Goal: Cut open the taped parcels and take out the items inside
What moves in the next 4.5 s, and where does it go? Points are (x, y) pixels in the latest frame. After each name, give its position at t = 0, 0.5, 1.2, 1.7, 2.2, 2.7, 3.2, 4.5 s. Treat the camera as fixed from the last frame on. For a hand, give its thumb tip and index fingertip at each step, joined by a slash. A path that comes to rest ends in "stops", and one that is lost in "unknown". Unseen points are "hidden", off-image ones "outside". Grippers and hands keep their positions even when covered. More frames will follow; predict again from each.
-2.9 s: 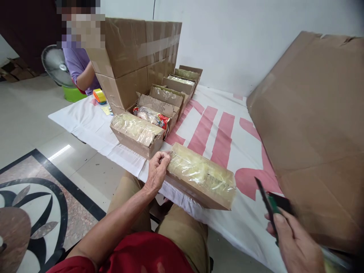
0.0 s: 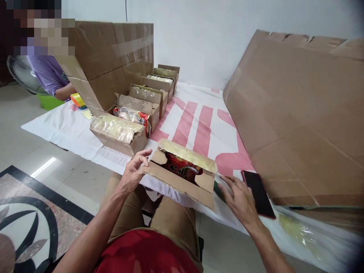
small taped cardboard box: (182, 171) (182, 168) (183, 162) (186, 163) (182, 153) (179, 145) (185, 140) (185, 140)
red snack packet: (183, 167) (183, 167) (183, 167) (178, 157) (174, 147) (195, 111) hidden hidden
left hand: (153, 165)/(145, 168) (152, 168)/(147, 171) (158, 163)/(157, 157) (164, 172)/(161, 163) unknown
right hand: (221, 183)/(219, 178) (193, 167)/(196, 153) (195, 150)/(192, 151) (189, 162)/(189, 158) (184, 153)/(183, 152) (208, 125)/(205, 126) unknown

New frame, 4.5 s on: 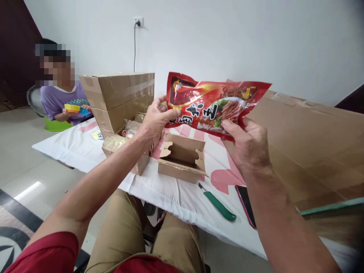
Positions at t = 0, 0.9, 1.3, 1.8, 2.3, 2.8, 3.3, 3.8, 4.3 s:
red snack packet: (212, 106) (116, 165) (122, 165) (123, 166) (127, 163) (132, 157) (137, 148) stops
small cardboard box with taped flap: (121, 149) (121, 149) (121, 149) (121, 149) (128, 144) (133, 140) (137, 133) stops
clear and red snack packet: (138, 136) (138, 136) (138, 136) (138, 136) (138, 136) (141, 130) (145, 125) stops
open cardboard box with corrugated flap: (144, 125) (144, 125) (144, 125) (144, 125) (144, 125) (147, 121) (150, 117) stops
left hand: (182, 110)/(172, 95) (105, 167)/(103, 159) (110, 167)/(103, 160) (123, 175)/(119, 162) (128, 171)/(126, 159) (131, 166)/(131, 154) (137, 157)/(136, 146) (136, 158)/(133, 147) (165, 168)/(158, 153)
right hand: (221, 118)/(220, 118) (128, 176)/(127, 175) (134, 178)/(133, 178) (138, 178)/(142, 171) (139, 170)/(147, 160) (142, 163)/(149, 155) (146, 152)/(152, 146) (147, 184)/(144, 177) (202, 179)/(211, 169)

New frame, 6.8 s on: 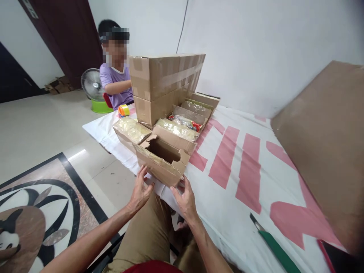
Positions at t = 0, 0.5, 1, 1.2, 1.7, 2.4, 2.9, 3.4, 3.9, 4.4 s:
small taped cardboard box: (131, 133) (131, 133) (124, 132) (113, 131) (117, 131) (91, 175) (209, 233) (244, 208) (247, 209) (247, 209)
left hand: (150, 182)/(147, 167) (138, 133)/(135, 122) (134, 134)/(138, 129) (124, 131)/(127, 127) (97, 113)/(90, 115) (65, 174)/(70, 174) (170, 245)/(168, 219) (181, 209)/(178, 197) (161, 186)/(143, 170) (157, 180)/(140, 164)
right hand: (172, 186)/(179, 174) (177, 190)/(182, 182) (176, 190)/(181, 183) (176, 190)/(180, 183) (127, 189)/(129, 169) (107, 210)/(117, 181) outside/(248, 251) (267, 254)/(266, 246) (170, 201)/(176, 183) (179, 205)/(180, 190)

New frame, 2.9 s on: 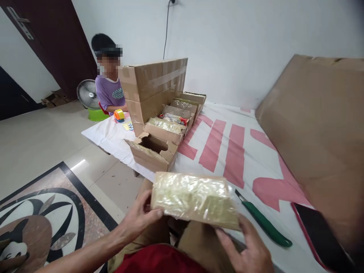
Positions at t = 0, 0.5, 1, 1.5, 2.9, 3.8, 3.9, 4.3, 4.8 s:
small taped cardboard box: (152, 150) (152, 150) (152, 150) (153, 148) hidden (167, 132) stops
small taped cardboard box: (195, 200) (228, 182) (229, 183) (229, 183) (229, 183) (201, 183) (202, 183) (204, 182) (200, 184)
green utility knife: (264, 221) (264, 221) (264, 221) (264, 221) (264, 221) (253, 217) (249, 212) (271, 210) (204, 170)
small cardboard box with taped flap: (166, 127) (166, 127) (166, 127) (166, 127) hidden (178, 114) stops
clear and red snack packet: (173, 119) (173, 119) (173, 119) (173, 119) hidden (183, 109) stops
open cardboard box with corrugated flap: (180, 111) (180, 111) (180, 111) (180, 111) hidden (187, 103) stops
left hand: (162, 207)/(162, 194) (174, 189)/(172, 181) (156, 174)/(140, 163) (153, 169)/(136, 158) unknown
right hand: (219, 226)/(226, 209) (245, 214)/(247, 211) (165, 186)/(170, 170) (174, 189)/(174, 176) (182, 195)/(175, 188) (248, 209)/(245, 203) (251, 208)/(252, 204) (271, 209)/(263, 207) (205, 168)/(204, 171)

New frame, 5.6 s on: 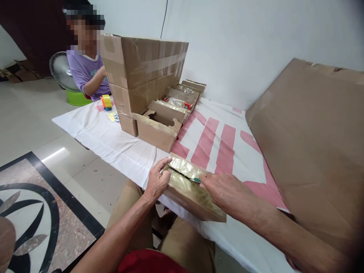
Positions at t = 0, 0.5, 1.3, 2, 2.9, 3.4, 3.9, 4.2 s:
small taped cardboard box: (192, 187) (194, 188) (192, 186) (195, 193) (193, 190) (190, 187) (192, 191) (203, 193)
green utility knife: (196, 180) (267, 198) (249, 227) (249, 227) (249, 227) (249, 227) (249, 227) hidden
green and white drink carton: hidden hidden hidden (186, 189) (186, 189) (174, 181) (210, 182) (244, 208)
left hand: (167, 172)/(172, 160) (169, 170)/(168, 157) (166, 182)/(159, 166) (167, 191)/(175, 185) (169, 199)/(178, 197) (166, 197)/(174, 193) (165, 196)/(173, 190) (206, 202)/(192, 166)
right hand: (211, 185)/(208, 191) (266, 201)/(255, 193) (200, 201)/(196, 187) (198, 222)/(194, 223) (206, 181)/(202, 172) (183, 188)/(179, 185) (210, 185)/(205, 170) (238, 212)/(238, 186)

